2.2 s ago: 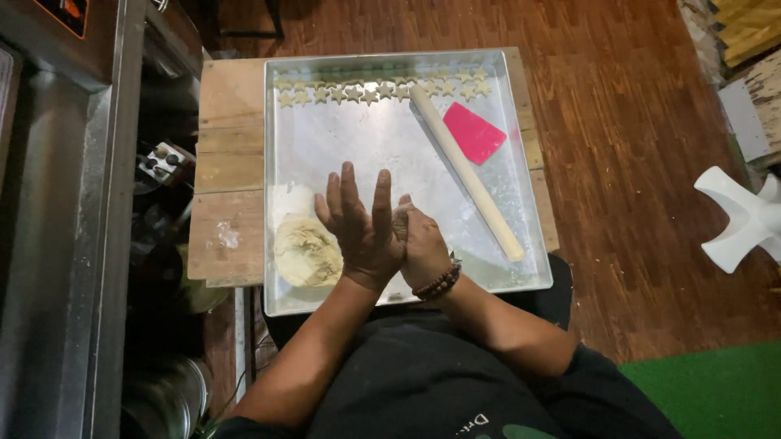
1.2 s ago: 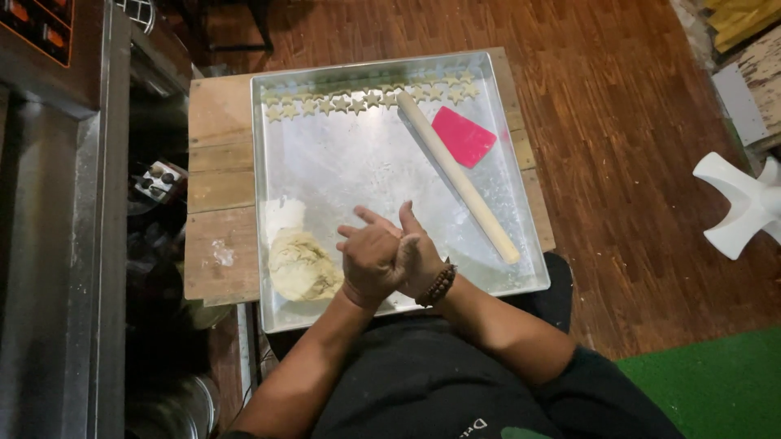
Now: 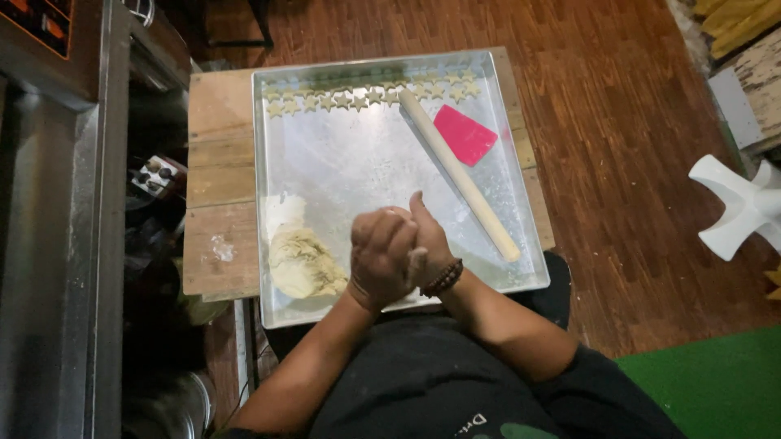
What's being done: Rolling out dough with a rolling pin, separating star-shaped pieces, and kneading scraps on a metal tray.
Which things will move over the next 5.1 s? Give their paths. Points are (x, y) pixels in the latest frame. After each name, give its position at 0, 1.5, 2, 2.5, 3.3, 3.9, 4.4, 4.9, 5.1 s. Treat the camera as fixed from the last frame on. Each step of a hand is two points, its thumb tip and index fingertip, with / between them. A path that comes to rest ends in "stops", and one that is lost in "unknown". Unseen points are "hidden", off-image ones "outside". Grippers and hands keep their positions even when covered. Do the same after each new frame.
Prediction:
small lump of dough scraps: (397, 215) (393, 242) (403, 242) (404, 232) (405, 215) hidden hidden (406, 219) (400, 229)
left hand: (430, 253)/(418, 228) (401, 236)/(393, 211) (402, 229)/(387, 240) (411, 224)/(398, 215) (423, 242)/(414, 227) (425, 222)/(395, 234) (378, 209)/(362, 188) (421, 240)/(410, 224) (411, 231)/(397, 233)
right hand: (414, 191)/(370, 205) (396, 201)/(390, 223) (417, 209)/(367, 227) (417, 197)/(365, 190) (425, 186)/(381, 204) (413, 196)/(357, 202) (382, 215)/(364, 237) (418, 192)/(376, 212) (418, 195)/(362, 202)

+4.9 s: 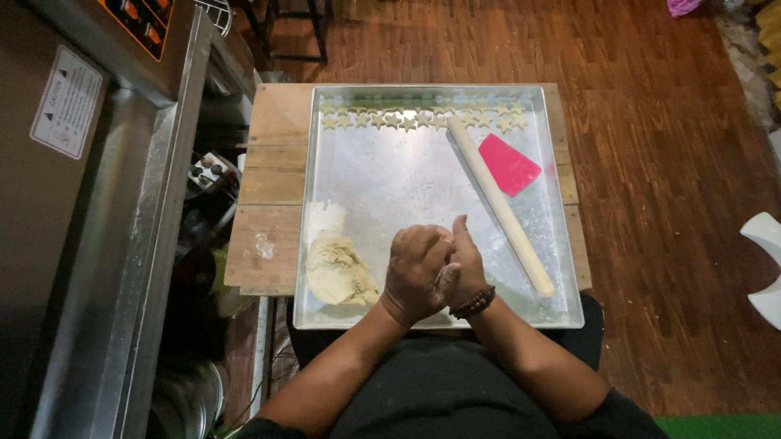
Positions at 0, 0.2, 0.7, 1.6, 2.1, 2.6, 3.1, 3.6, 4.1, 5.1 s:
left hand: (459, 265)/(449, 248) (451, 255)/(436, 255) (446, 241)/(429, 244) (457, 271)/(445, 258) (461, 260)/(445, 272) (443, 235)/(433, 216) (445, 254)/(440, 237) (454, 260)/(436, 265) (445, 230)/(415, 215) (452, 255)/(432, 259)
right hand: (458, 217)/(414, 231) (459, 221)/(403, 221) (445, 222)/(392, 228) (437, 245)/(439, 220) (455, 219)/(394, 223) (444, 217)/(406, 233) (432, 250)/(438, 230) (456, 218)/(396, 218) (446, 224)/(404, 221) (454, 219)/(403, 223)

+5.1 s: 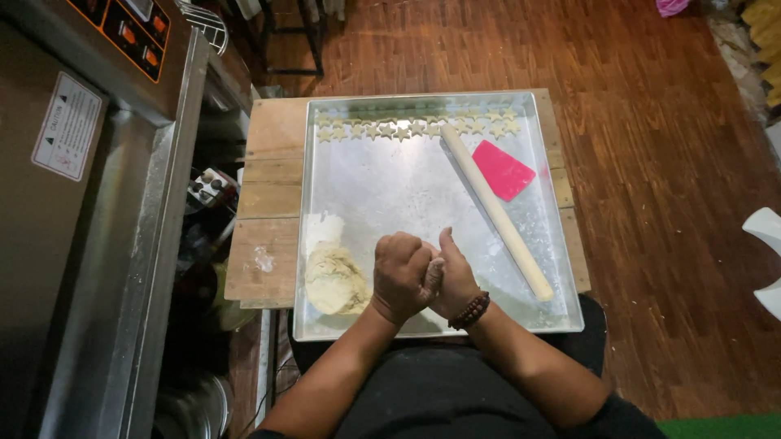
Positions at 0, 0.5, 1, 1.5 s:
left hand: (446, 263)/(427, 267) (445, 239)/(405, 246) (422, 242)/(408, 227) (452, 268)/(443, 256)
right hand: (448, 226)/(398, 232) (441, 233)/(389, 237) (422, 256)/(421, 258) (456, 225)/(409, 243)

